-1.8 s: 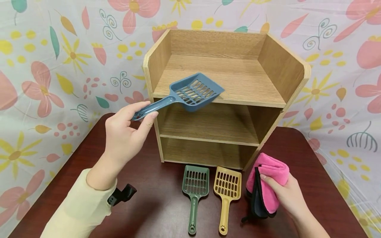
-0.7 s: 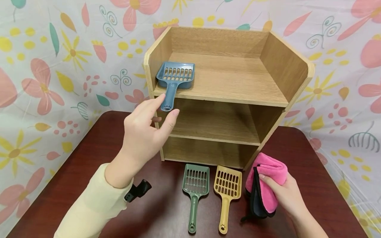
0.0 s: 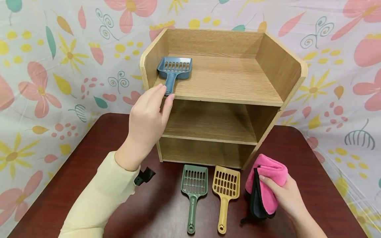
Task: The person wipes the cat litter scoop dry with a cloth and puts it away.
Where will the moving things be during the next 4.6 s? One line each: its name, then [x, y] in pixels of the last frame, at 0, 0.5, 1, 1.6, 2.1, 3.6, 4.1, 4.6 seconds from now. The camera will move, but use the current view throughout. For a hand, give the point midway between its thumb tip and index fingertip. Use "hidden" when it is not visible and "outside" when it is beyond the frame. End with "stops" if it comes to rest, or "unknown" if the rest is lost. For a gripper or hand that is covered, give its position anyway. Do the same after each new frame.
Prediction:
pink and black cloth: [265, 185] [264, 185] [261, 183] [258, 178] [255, 174] stops
left hand: [176, 92] [178, 83] [178, 80] [179, 90] [176, 111] [185, 166] [185, 185] [197, 200]
right hand: [268, 172] [267, 172] [264, 171] [261, 166] [258, 162] stops

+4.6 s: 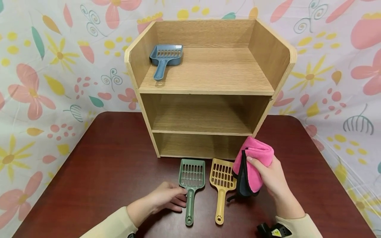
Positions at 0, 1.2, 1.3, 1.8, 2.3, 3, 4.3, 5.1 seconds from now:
green litter scoop: [192, 184] [183, 181] [183, 180] [186, 172] [203, 172] [200, 167] [203, 166] [204, 169]
pink and black cloth: [251, 165] [253, 167] [252, 167] [249, 167] [235, 170] [233, 169] [232, 162] [215, 165]
left hand: [193, 193] [182, 192] [181, 191] [180, 180] [194, 177] [190, 170] [194, 170] [195, 170]
right hand: [256, 154] [262, 150] [261, 151] [259, 154] [244, 147] [240, 149] [235, 150] [222, 157]

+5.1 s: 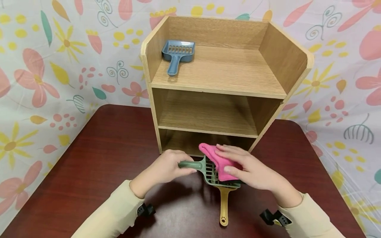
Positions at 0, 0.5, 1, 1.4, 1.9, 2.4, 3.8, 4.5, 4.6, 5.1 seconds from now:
green litter scoop: [210, 168] [215, 175] [214, 177] [214, 174] [208, 172] [213, 176] [210, 165] stops
pink and black cloth: [221, 164] [231, 174] [235, 177] [237, 177] [246, 175] [236, 175] [240, 173] [233, 171] stops
left hand: [201, 169] [207, 173] [206, 174] [204, 172] [197, 171] [204, 174] [200, 164] [205, 167] [205, 169] [204, 170]
right hand: [228, 157] [218, 162] [219, 164] [222, 163] [232, 161] [221, 163] [233, 154] [236, 152] stops

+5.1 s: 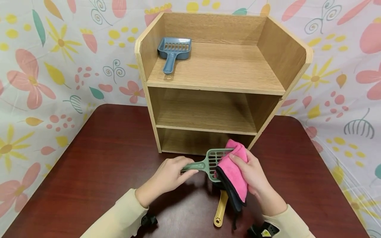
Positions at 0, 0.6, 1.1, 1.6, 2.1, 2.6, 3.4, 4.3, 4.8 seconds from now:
green litter scoop: [211, 165] [213, 159] [217, 154] [219, 153] [219, 153] [209, 154] [216, 150] [208, 160] [210, 163]
pink and black cloth: [233, 171] [233, 165] [226, 165] [230, 164] [234, 161] [242, 157] [225, 164] [244, 157] [234, 168]
left hand: [202, 169] [206, 167] [213, 168] [212, 167] [210, 167] [200, 165] [209, 164] [199, 168] [199, 168]
right hand: [236, 150] [245, 147] [233, 151] [237, 151] [242, 148] [251, 144] [229, 152] [250, 144] [246, 156]

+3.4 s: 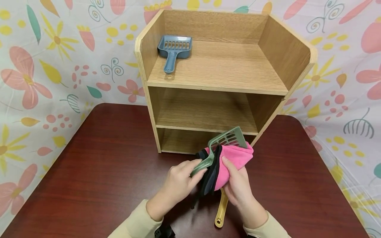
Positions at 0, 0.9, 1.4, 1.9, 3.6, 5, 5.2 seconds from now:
green litter scoop: [217, 151] [209, 160] [211, 164] [209, 163] [208, 166] stops
pink and black cloth: [226, 164] [246, 157] [236, 168] stops
left hand: [210, 165] [200, 168] [200, 169] [200, 168] [199, 169] stops
right hand: [230, 152] [251, 144] [248, 157] [236, 155] stops

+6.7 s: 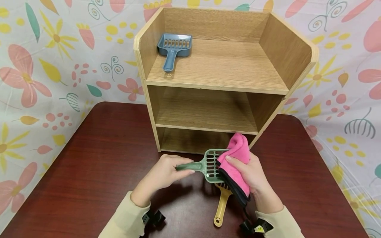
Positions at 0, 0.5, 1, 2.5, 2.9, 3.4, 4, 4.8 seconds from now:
pink and black cloth: [235, 166] [235, 167] [235, 169] [229, 173] [229, 175] [235, 176] [226, 180] [235, 177]

